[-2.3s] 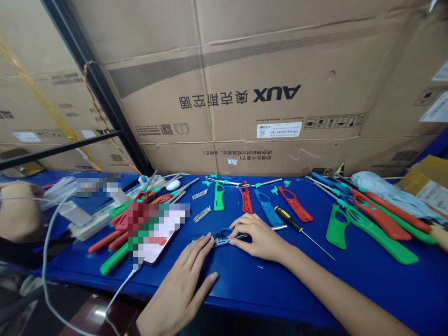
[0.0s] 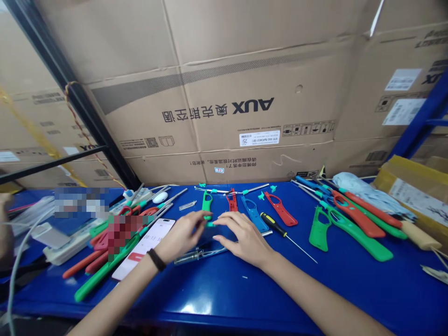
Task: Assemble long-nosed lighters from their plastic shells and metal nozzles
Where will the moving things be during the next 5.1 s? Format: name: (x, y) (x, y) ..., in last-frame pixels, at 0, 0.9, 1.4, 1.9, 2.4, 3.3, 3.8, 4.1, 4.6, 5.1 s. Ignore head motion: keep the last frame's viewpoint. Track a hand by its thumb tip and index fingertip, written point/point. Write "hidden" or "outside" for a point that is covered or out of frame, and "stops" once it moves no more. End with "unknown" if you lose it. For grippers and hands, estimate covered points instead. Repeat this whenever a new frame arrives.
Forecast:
blue lighter body with metal nozzle: (209, 252) (209, 252) (209, 252) (209, 252) (211, 254) (206, 266) stops
small teal trigger: (209, 223) (213, 242) (205, 248) (205, 243) (206, 246) (199, 257) (199, 258) (203, 255) stops
left hand: (206, 220)/(213, 214) (214, 235)/(220, 232) (207, 243)/(209, 237) (200, 243)/(201, 239) (202, 261)/(210, 259) (194, 276)/(211, 270) (195, 276)/(208, 270) stops
right hand: (216, 238)/(213, 227) (217, 241)/(212, 245) (211, 251)/(208, 246) (217, 243)/(214, 245) (221, 246)/(217, 249) (214, 261)/(214, 265) (214, 261)/(216, 264) (220, 255)/(221, 261) stops

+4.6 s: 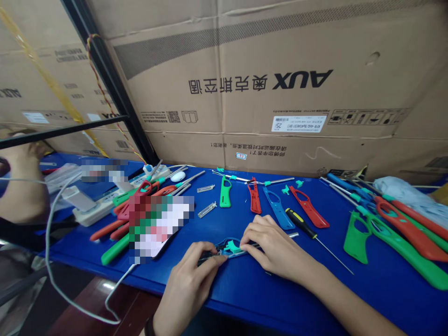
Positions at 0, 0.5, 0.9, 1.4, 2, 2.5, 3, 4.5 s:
blue lighter body with metal nozzle: (226, 255) (227, 254) (227, 254) (225, 252) (226, 252) (224, 251) (223, 249) (233, 248)
left hand: (217, 262)/(228, 259) (219, 262)/(230, 259) (219, 263)/(230, 259) (219, 262)/(231, 258) (218, 261)/(231, 259) (217, 258)/(229, 257) (217, 258)/(229, 257) (221, 263)/(239, 248)
right hand: (242, 246)/(243, 251) (242, 245)/(242, 250) (239, 247)/(240, 253) (238, 247)/(238, 252) (237, 247)/(236, 255) (235, 252)/(234, 252) (234, 252)/(220, 248) (248, 228)/(236, 223)

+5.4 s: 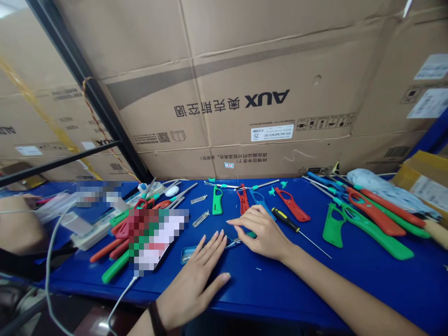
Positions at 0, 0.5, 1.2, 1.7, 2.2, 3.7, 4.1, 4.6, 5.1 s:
green lighter shell half: (218, 201) (218, 201) (218, 193) (209, 196) (216, 214) (211, 224) stops
left hand: (226, 273)/(230, 238) (226, 272)/(229, 237) (224, 200)/(221, 194) (214, 198)/(212, 193) (215, 220)/(219, 207) (229, 247)/(235, 239) (227, 248)/(237, 242) stops
right hand: (238, 226)/(227, 224) (239, 224)/(229, 222) (252, 207)/(243, 203) (247, 216)/(240, 216) (244, 245)/(244, 242) (243, 242)/(243, 239) (243, 241)/(242, 239) (244, 239)/(245, 241) (243, 239)/(239, 241)

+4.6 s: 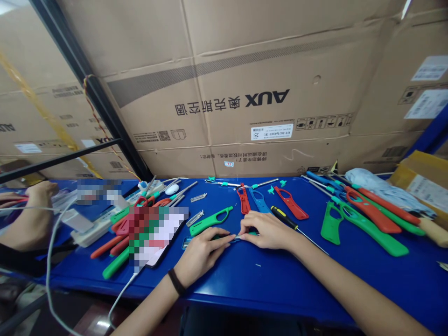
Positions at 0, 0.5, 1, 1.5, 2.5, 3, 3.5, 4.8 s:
left hand: (228, 245)/(239, 239) (229, 244)/(237, 238) (228, 244)/(235, 236) (229, 244)/(235, 237) (232, 252)/(238, 246) (232, 253)/(239, 250) (231, 252)/(235, 247) (230, 252)/(241, 249)
right hand: (243, 237)/(244, 238) (242, 236)/(238, 238) (242, 237)/(240, 241) (242, 237)/(242, 241) (247, 243)/(243, 245) (245, 241)/(245, 239) (241, 244)/(243, 242) (239, 245)/(239, 243)

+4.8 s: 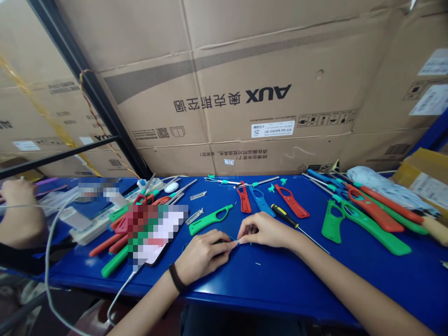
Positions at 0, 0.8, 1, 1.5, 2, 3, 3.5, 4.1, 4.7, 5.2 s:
blue lighter body with metal nozzle: (231, 245) (231, 241) (232, 241) (222, 242) (220, 241) (223, 244) (217, 241) (228, 240) (225, 241) (218, 239)
green lighter shell half: (210, 219) (210, 219) (210, 219) (210, 219) (213, 215) (211, 242) (207, 212) (215, 192) stops
blue lighter shell half: (262, 202) (262, 202) (262, 202) (262, 202) (262, 202) (262, 202) (262, 202) (266, 206) (258, 200) (213, 219)
red lighter shell half: (244, 199) (244, 199) (244, 199) (244, 199) (244, 199) (244, 199) (244, 199) (244, 199) (242, 182) (243, 198)
left hand: (230, 250)/(240, 248) (229, 247)/(238, 246) (228, 247)/(239, 245) (219, 223)/(227, 222) (213, 221)/(220, 211) (206, 249)/(216, 232) (207, 220)/(210, 207) (266, 206)/(261, 197) (264, 193)/(260, 186) (218, 217)/(221, 209)

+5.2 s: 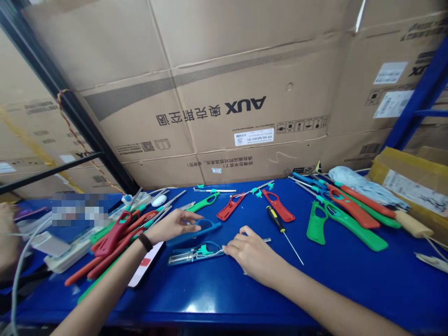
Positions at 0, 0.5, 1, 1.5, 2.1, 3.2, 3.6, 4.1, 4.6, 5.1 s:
blue lighter body with metal nozzle: (205, 253) (205, 254) (206, 253) (208, 256) (209, 260) (211, 258) (210, 258) (211, 258) (211, 260) (215, 255)
small teal trigger: (203, 250) (203, 250) (203, 250) (203, 250) (203, 250) (203, 254) (203, 255) (203, 254) (205, 253) (218, 250)
blue lighter shell half: (196, 232) (196, 235) (202, 221) (204, 252) (205, 258) (207, 257) (206, 257) (206, 257) (208, 259) (210, 253)
left hand: (204, 229)/(208, 221) (194, 239)/(203, 227) (197, 231)/(207, 218) (191, 264)/(203, 249) (194, 268)/(204, 254) (194, 267)/(205, 255) (195, 267)/(205, 257) (195, 266)/(203, 255) (203, 268)/(210, 254) (214, 263)/(220, 246)
right hand: (233, 254)/(225, 254) (235, 255)/(224, 255) (236, 255)/(225, 255) (239, 254)/(227, 257) (238, 248)/(228, 252) (233, 251)/(229, 245) (234, 254)/(232, 252) (233, 252)/(232, 254) (225, 261)/(222, 254) (231, 257)/(228, 254)

